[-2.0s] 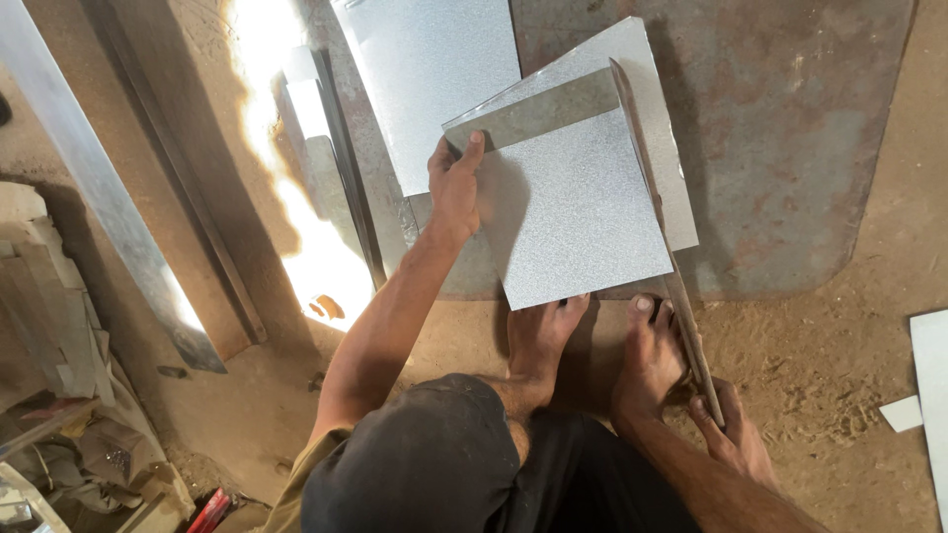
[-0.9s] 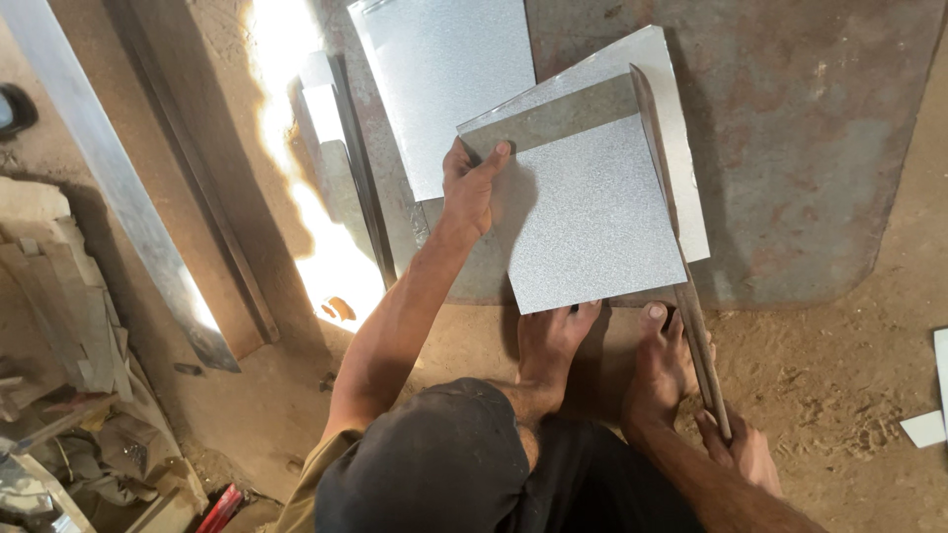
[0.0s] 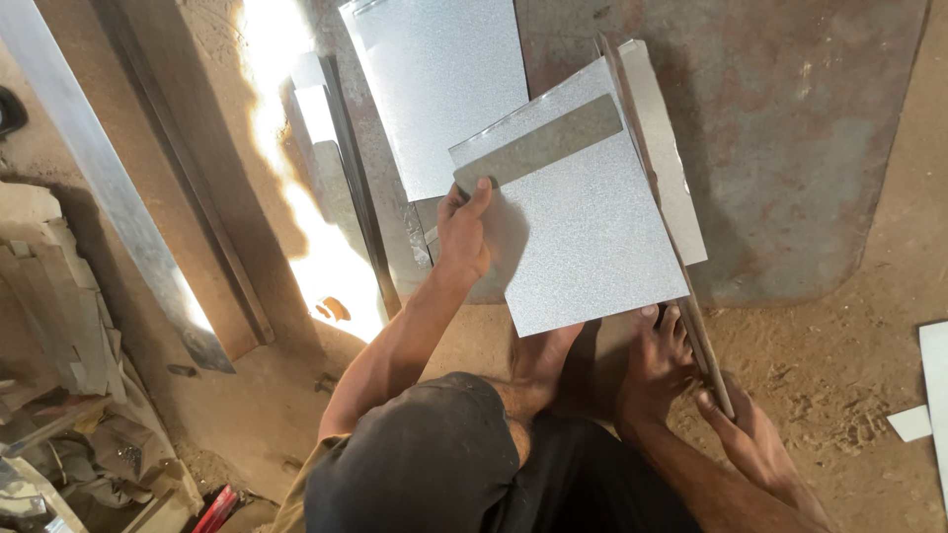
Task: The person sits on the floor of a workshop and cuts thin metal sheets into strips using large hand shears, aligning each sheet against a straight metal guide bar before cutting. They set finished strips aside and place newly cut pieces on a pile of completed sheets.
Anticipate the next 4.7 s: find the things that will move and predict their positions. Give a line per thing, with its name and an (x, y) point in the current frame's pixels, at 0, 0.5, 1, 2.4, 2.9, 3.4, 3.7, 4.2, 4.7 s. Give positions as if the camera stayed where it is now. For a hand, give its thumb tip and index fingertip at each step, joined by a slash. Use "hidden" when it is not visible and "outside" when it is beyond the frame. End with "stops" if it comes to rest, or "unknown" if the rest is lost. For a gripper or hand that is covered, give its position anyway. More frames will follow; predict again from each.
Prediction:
large metal hand shears: (667, 234) (655, 212) (653, 204) (633, 204) stops
dark metal guide strip: (541, 145) (534, 151) (515, 143) (474, 53) (486, 279) (467, 310) (498, 288) (545, 271) (557, 238)
smaller silver metal sheet: (575, 210) (557, 207) (517, 196) (452, 101) (438, 95) (419, 87) (883, 47) (846, 94) (829, 107)
larger silver metal sheet: (437, 81) (437, 81) (437, 81) (437, 81) (590, 129) (759, 181) (868, 215) (707, 216) (729, 206)
long tapered metal offcut: hidden (671, 169) (671, 169) (809, 20) outside stops
left hand: (484, 183)/(490, 178) (481, 187)/(483, 177) (461, 152)/(466, 140) (462, 80)/(451, 49) (505, 302)/(490, 303) (471, 313)/(468, 315) (498, 287)/(488, 278) (540, 270)/(535, 259) (545, 239)/(538, 216)
right hand: (700, 393)/(703, 374) (700, 384)/(708, 395) (704, 375)/(704, 365) (782, 69)/(787, 21) unknown

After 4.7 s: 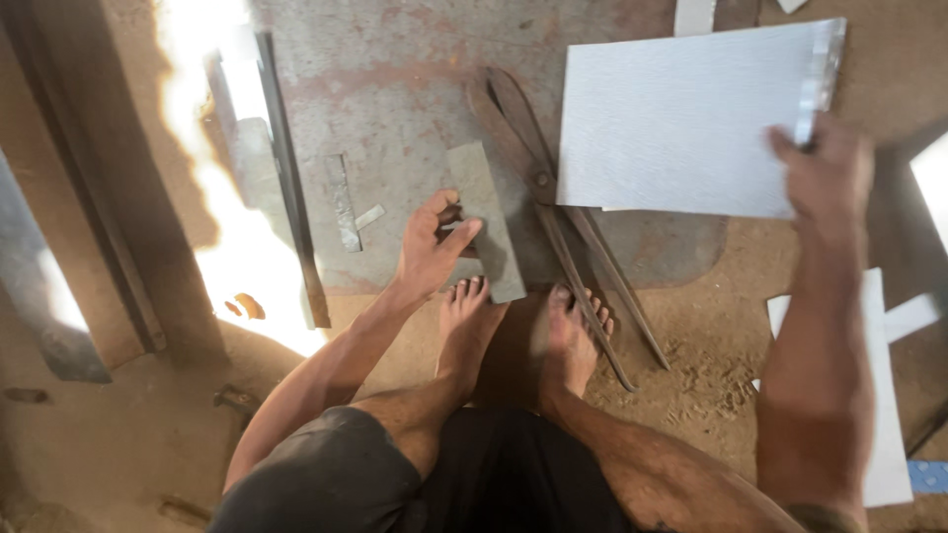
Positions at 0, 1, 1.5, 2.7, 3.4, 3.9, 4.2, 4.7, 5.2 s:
large metal hand shears: (548, 195) (548, 195) (548, 195) (587, 249) (581, 238) (577, 235) (575, 238) (572, 233) (542, 209)
dark metal guide strip: (486, 222) (509, 214) (507, 214) hidden (534, 129) (530, 129) (530, 149) (528, 166) (403, 155)
smaller silver metal sheet: (693, 121) (602, 191) (605, 191) hidden (644, 113) (631, 120) (637, 144) (626, 148) (626, 143)
larger silver metal sheet: (623, 194) (679, 144) stops
left hand: (474, 222)/(468, 201) (498, 218)/(468, 163) (503, 224)/(472, 169) unknown
right hand: (774, 142)/(797, 131) (530, 294)/(518, 247) (530, 290)/(519, 257) (607, 408)/(612, 400) (607, 395)/(614, 385) (605, 380)/(606, 384) (600, 380)/(606, 392) (606, 357)/(612, 357) (593, 354)/(626, 358)

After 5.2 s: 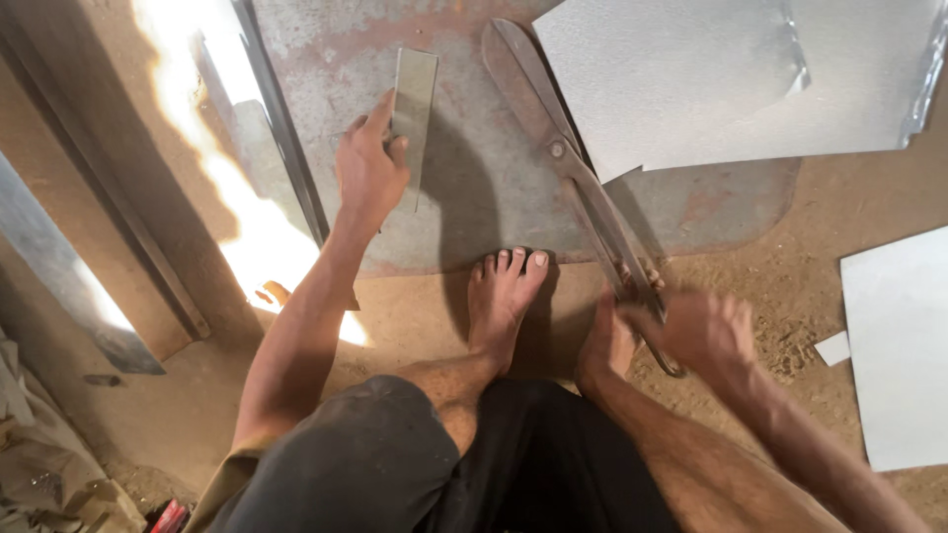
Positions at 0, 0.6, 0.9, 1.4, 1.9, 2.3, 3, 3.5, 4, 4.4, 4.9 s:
large metal hand shears: (570, 166) (655, 335) (655, 335) (655, 335) (655, 335) (655, 335) (619, 186) (621, 189) (610, 185) stops
dark metal guide strip: (410, 118) (421, 132) (534, 156) (533, 186) (537, 183) (525, 163) (538, 112) (546, 77) (536, 72) (522, 60) (528, 81)
smaller silver metal sheet: (670, 77) (739, 72) (648, 137) (619, 152) (625, 151) (622, 129) (643, 67) (658, 23) (642, 26) (621, 23) (629, 48)
left hand: (405, 145)/(390, 84) (436, 142)/(426, 124) (525, 179)/(503, 135) (529, 198)/(486, 137) (536, 210)/(497, 150) (528, 175)/(475, 110) (492, 14)/outside (520, 20)/(522, 30) (514, 31)/(499, 25) (506, 34)/outside (527, 97)/(473, 34)
right hand: (632, 321)/(669, 321) (833, 12)/(851, 3) (724, 116)/(740, 134) (564, 271)/(551, 222) (573, 265)/(562, 242) (587, 274)/(597, 232) (642, 330)/(650, 322) (653, 328)/(671, 297) (648, 323)/(647, 320) (649, 302)/(655, 296) (643, 300)/(651, 294)

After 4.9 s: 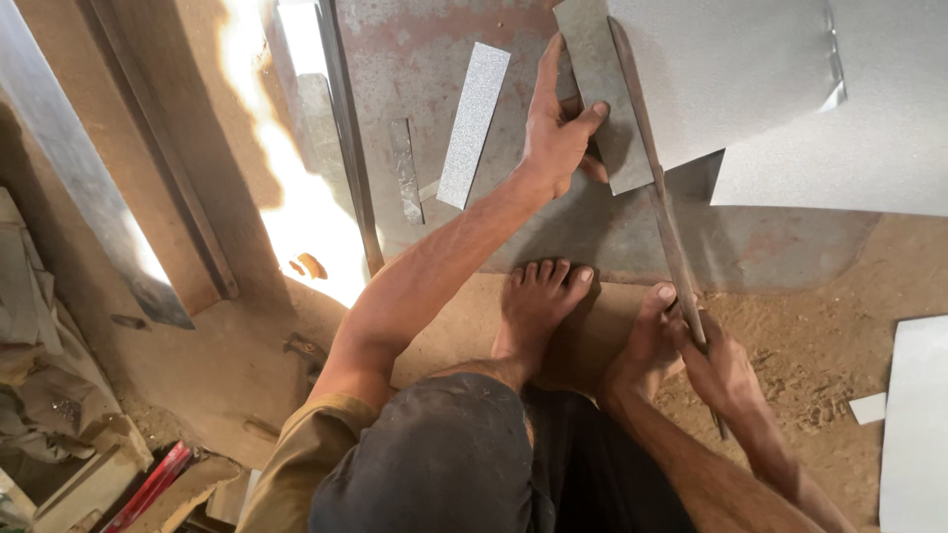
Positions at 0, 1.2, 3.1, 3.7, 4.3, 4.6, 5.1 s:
large metal hand shears: (659, 200) (623, 189) (665, 177) (646, 188) (656, 175) stops
dark metal guide strip: (604, 92) (479, 99) hidden (600, 71) (592, 69) (597, 100) (607, 144)
smaller silver metal sheet: (718, 71) (731, 93) hidden (700, 32) (687, 36) (694, 75) (694, 104)
silver metal strip: hidden (474, 99) (460, 125) stops
left hand: (601, 108)/(555, 34) (469, 150)/(447, 104) unknown
right hand: (679, 327)/(686, 322) (785, 107)/(829, 95) (696, 376)/(708, 360) (678, 434)/(673, 385) (692, 357)/(692, 356) (693, 364)/(701, 357) (694, 360)/(701, 359)

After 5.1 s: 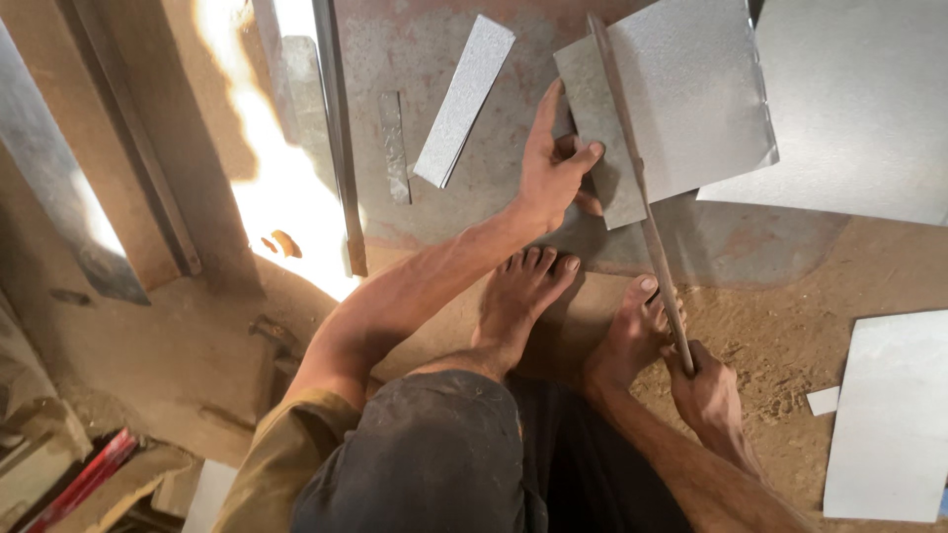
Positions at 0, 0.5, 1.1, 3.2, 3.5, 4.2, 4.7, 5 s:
large metal hand shears: (640, 178) (613, 185) (613, 185) (648, 182) (649, 186) (641, 178) (633, 182) (631, 191)
dark metal guide strip: (600, 133) (470, 89) (462, 76) hidden hidden (593, 66) (590, 92) (598, 132)
smaller silver metal sheet: (684, 101) (680, 101) (741, 127) hidden hidden (665, 50) (657, 87) (665, 108)
silver metal strip: hidden (486, 97) (456, 90) stops
left hand: (596, 151)/(556, 83) (453, 130)/(442, 69) (448, 120)/(432, 79) unknown
right hand: (668, 354)/(673, 353) (697, 236)/(734, 233) (788, 159)/(792, 169) (668, 372)/(675, 365) (668, 378)/(667, 359) (667, 353)/(665, 352) (661, 361)/(663, 365) (669, 363)/(671, 359)

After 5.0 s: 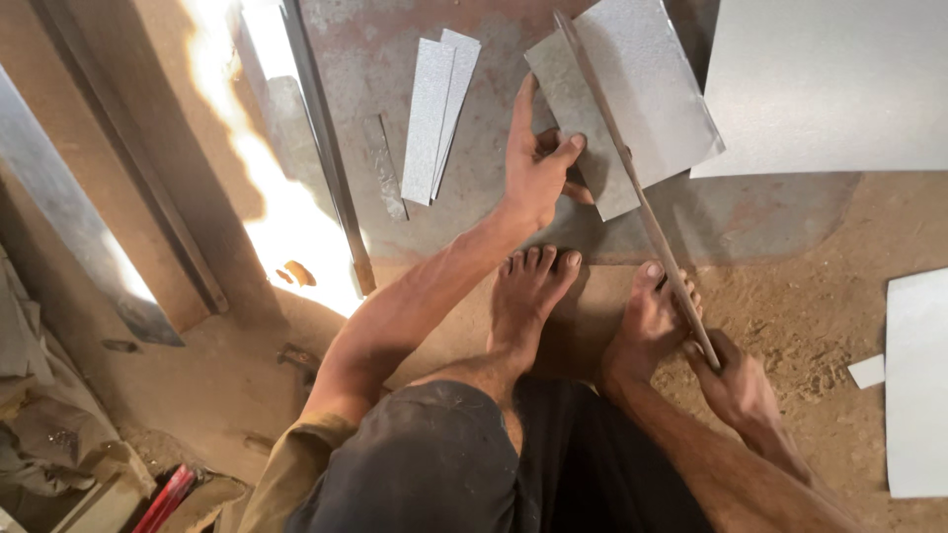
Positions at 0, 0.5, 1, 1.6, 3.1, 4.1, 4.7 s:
large metal hand shears: (633, 178) (599, 175) (605, 170) (605, 170) (650, 164) (642, 175) (636, 186)
dark metal guide strip: (582, 126) (433, 126) (435, 99) (563, 190) hidden (577, 81) (583, 123)
smaller silver metal sheet: (649, 92) (645, 96) (648, 83) (595, 173) hidden (628, 67) (630, 102)
left hand: (577, 141)/(530, 78) (426, 143)/(418, 74) (440, 148)/(407, 100) (553, 193)/(521, 137) unknown
right hand: (693, 349)/(697, 345) (681, 317)/(710, 311) (659, 107)/(704, 71) (595, 244)/(622, 182) (690, 383)/(684, 351) (691, 354)/(697, 351) (691, 358)/(695, 339)

